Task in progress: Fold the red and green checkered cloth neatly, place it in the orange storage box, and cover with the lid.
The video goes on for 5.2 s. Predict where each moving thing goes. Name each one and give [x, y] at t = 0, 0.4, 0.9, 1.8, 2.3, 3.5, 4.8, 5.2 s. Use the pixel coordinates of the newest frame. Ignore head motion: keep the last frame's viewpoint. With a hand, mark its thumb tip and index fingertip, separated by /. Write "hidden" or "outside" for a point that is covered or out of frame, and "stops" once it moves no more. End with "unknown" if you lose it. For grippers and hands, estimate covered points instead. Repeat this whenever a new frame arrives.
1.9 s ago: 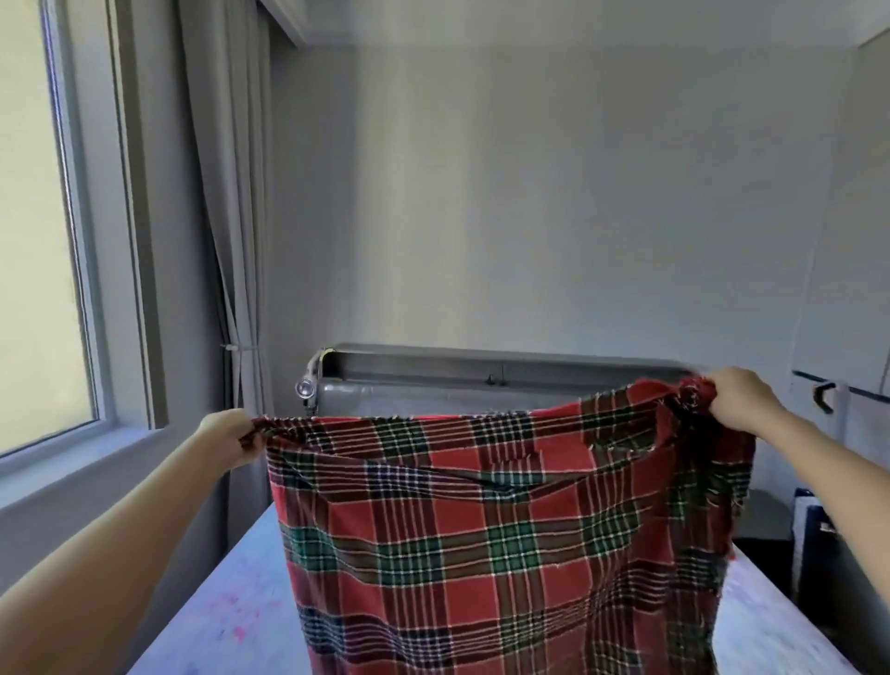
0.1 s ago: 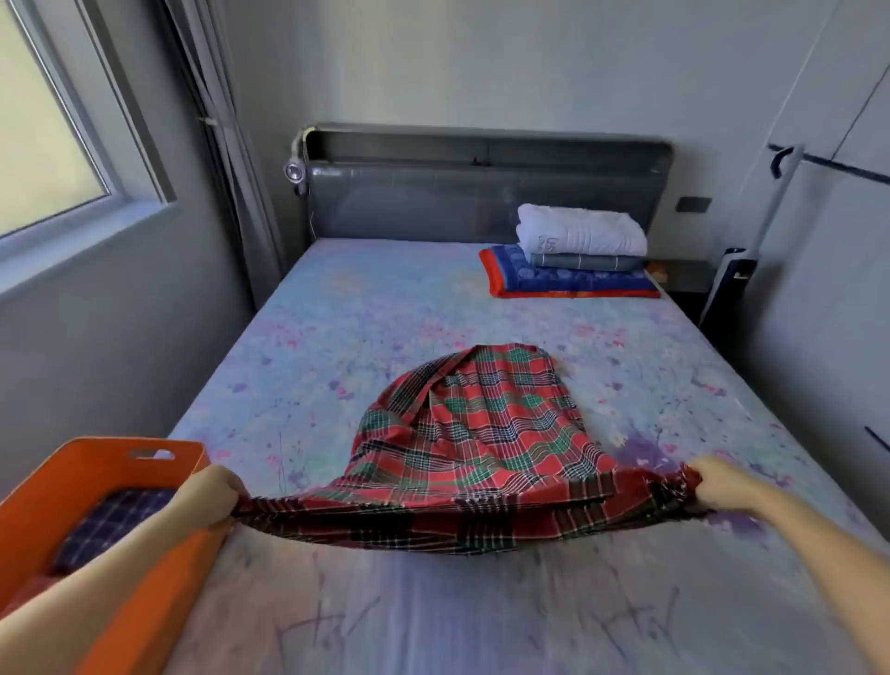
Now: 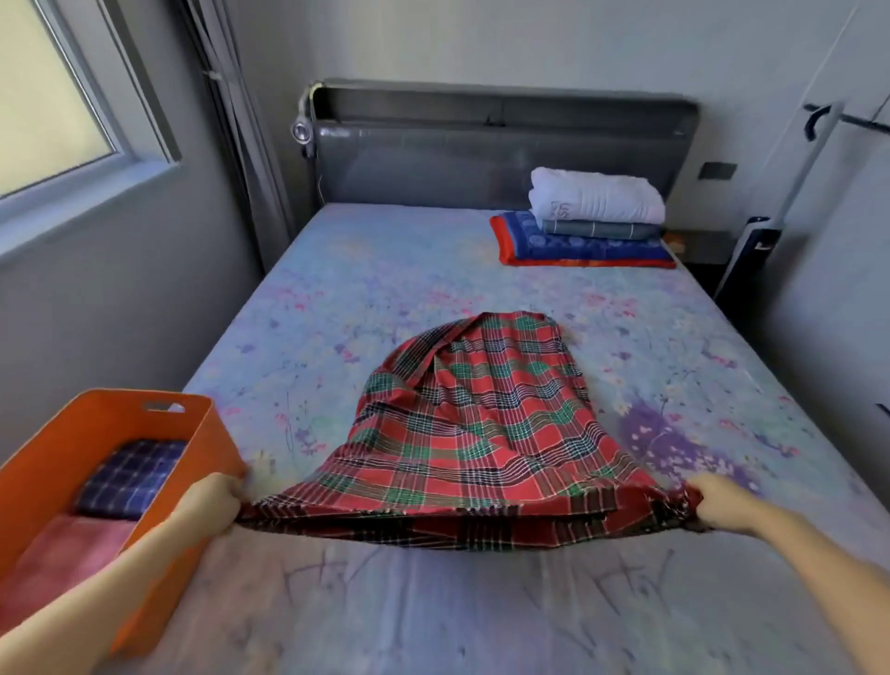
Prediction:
red and green checkered cloth: [473, 438] [481, 510] [476, 514] [485, 502] [495, 507] [525, 518] [449, 440] [452, 416]
left hand: [226, 498]/[244, 496] outside/[266, 659] outside/[365, 659] [628, 659]/[640, 650] [631, 616]/[643, 628] [516, 549]/[512, 543] [315, 400]/[306, 406] [388, 378]/[374, 397]
right hand: [705, 518]/[705, 516] [686, 658]/[663, 650] outside [634, 618]/[634, 621] [641, 655]/[642, 632] [567, 562]/[558, 589] [410, 415]/[432, 415] [403, 422]/[406, 425]

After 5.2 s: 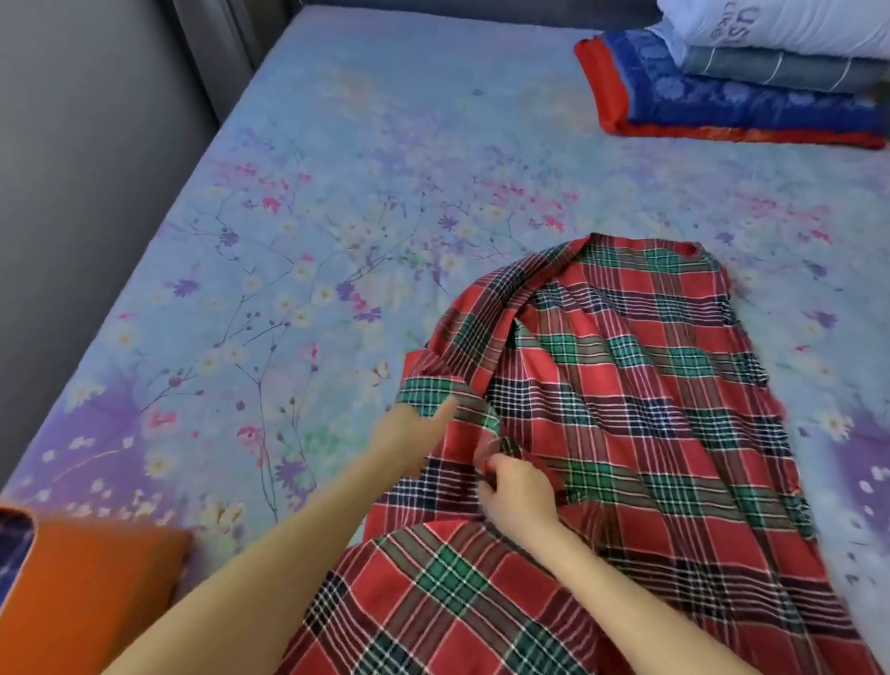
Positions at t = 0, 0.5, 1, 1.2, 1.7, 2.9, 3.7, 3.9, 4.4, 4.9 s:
red and green checkered cloth: [584, 480] [556, 450] [538, 427] [505, 393] [519, 409] [511, 455] [511, 423] [488, 427] [404, 321] [476, 355]
left hand: [455, 397]/[427, 441] [329, 429]/[336, 431] [314, 409]/[319, 415] [280, 361]/[269, 372] [413, 426]/[389, 412] [334, 524]/[316, 479] [149, 364]/[157, 353] [34, 345]/[46, 333] outside [298, 488]/[244, 456]
right hand: [482, 481]/[485, 482] [437, 446]/[462, 457] [405, 347]/[416, 359] [414, 226]/[417, 233] [433, 354]/[452, 325] [466, 568]/[473, 543] [381, 444]/[407, 431] [391, 480]/[418, 470] outside [392, 447]/[398, 373]

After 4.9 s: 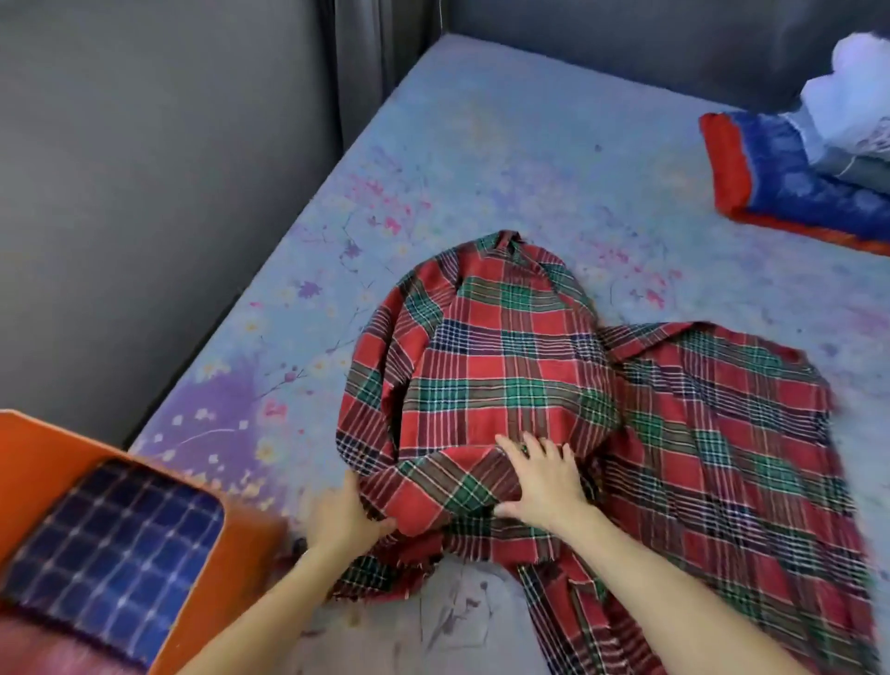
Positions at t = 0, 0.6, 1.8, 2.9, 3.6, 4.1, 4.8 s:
red and green checkered cloth: [584, 431] [576, 465] hidden hidden outside outside outside
left hand: [397, 514]/[349, 469] [373, 597]/[378, 599] unknown
right hand: [489, 499]/[503, 427] [487, 592]/[490, 552] unknown

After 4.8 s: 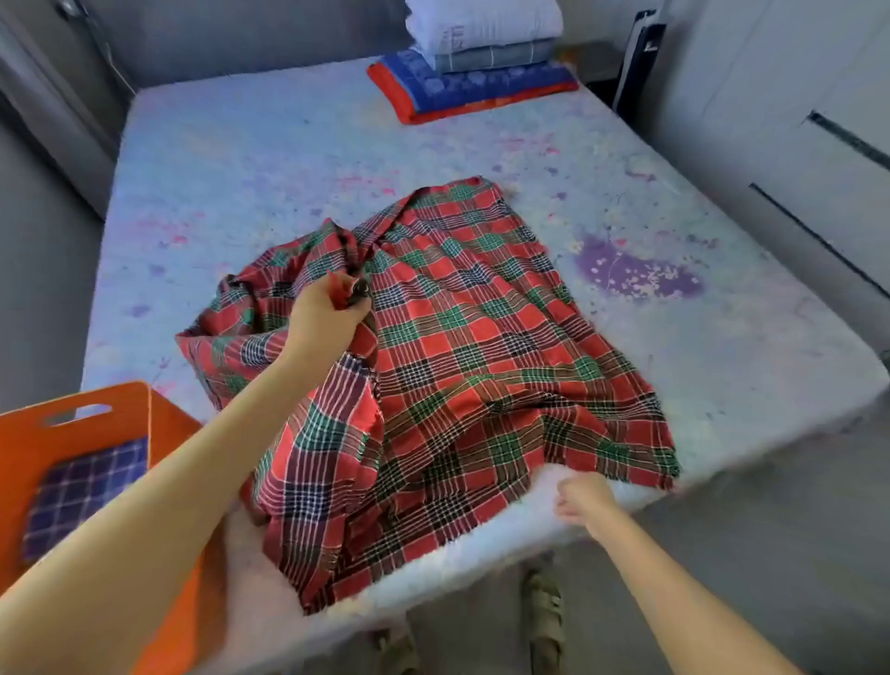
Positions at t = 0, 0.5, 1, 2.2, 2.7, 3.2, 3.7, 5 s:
red and green checkered cloth: [431, 369] [474, 360] [440, 358] [563, 354] [536, 358] [523, 371] [511, 367] [590, 339]
left hand: [369, 292]/[366, 291] [407, 373]/[405, 376] [381, 471]/[376, 452] [703, 447]/[694, 441] [553, 497]/[543, 489] [555, 548]/[553, 535] [378, 496]/[397, 510] [731, 335]/[714, 331]
right hand: [560, 492]/[556, 495] [518, 473]/[520, 497] [516, 458]/[517, 467] [801, 371]/[808, 378] [641, 484]/[642, 463] [680, 510]/[659, 501] [562, 477]/[551, 449] [713, 357]/[701, 367]

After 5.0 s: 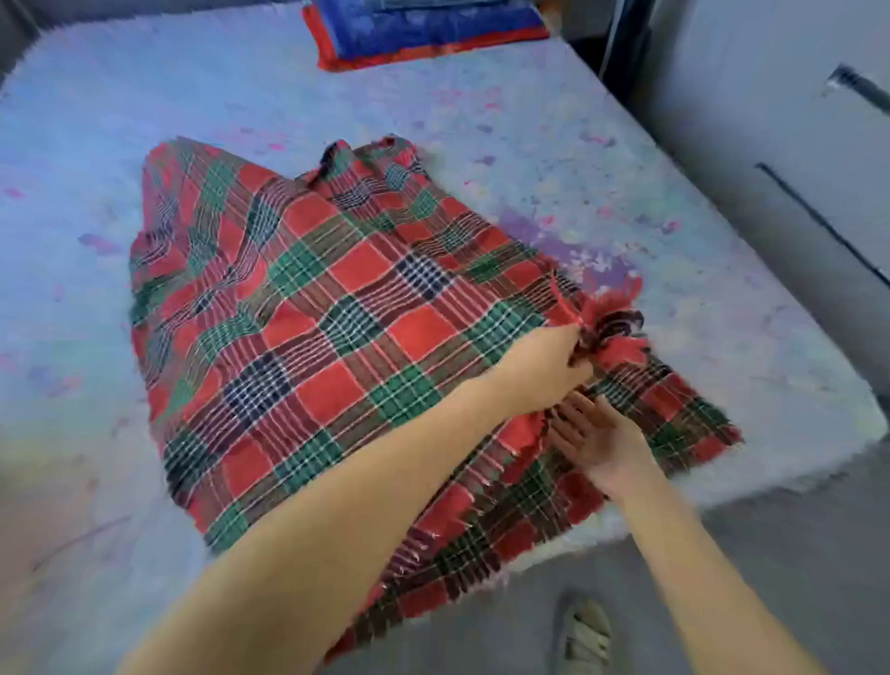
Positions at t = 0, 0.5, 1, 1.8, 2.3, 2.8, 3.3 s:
red and green checkered cloth: [369, 348] [461, 348] [482, 342] [504, 328] [558, 312] [549, 301] [499, 329]
left hand: [583, 357]/[569, 348] [601, 438]/[594, 418] [590, 452]/[603, 402] [660, 355]/[657, 353] [686, 353]/[685, 337] [661, 349]/[657, 345] [634, 374]/[621, 371]
right hand: [578, 386]/[562, 400] [623, 399]/[606, 420] [628, 422]/[614, 416] [724, 427]/[727, 442] [721, 386]/[722, 402] [664, 368]/[675, 373] [677, 354]/[674, 365]

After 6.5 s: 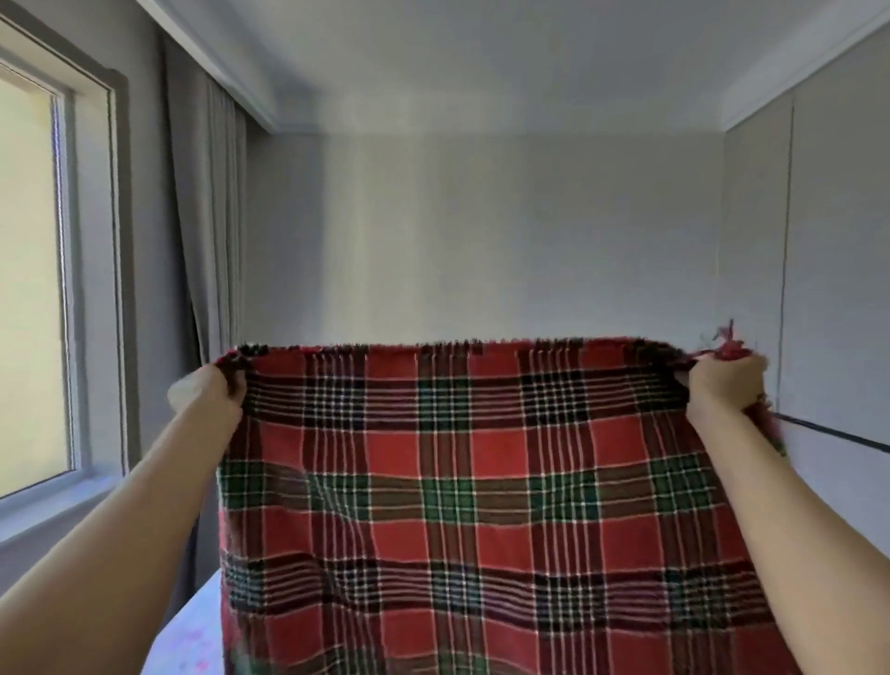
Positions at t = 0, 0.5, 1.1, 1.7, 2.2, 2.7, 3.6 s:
red and green checkered cloth: hidden [458, 412] [448, 467] outside outside outside outside

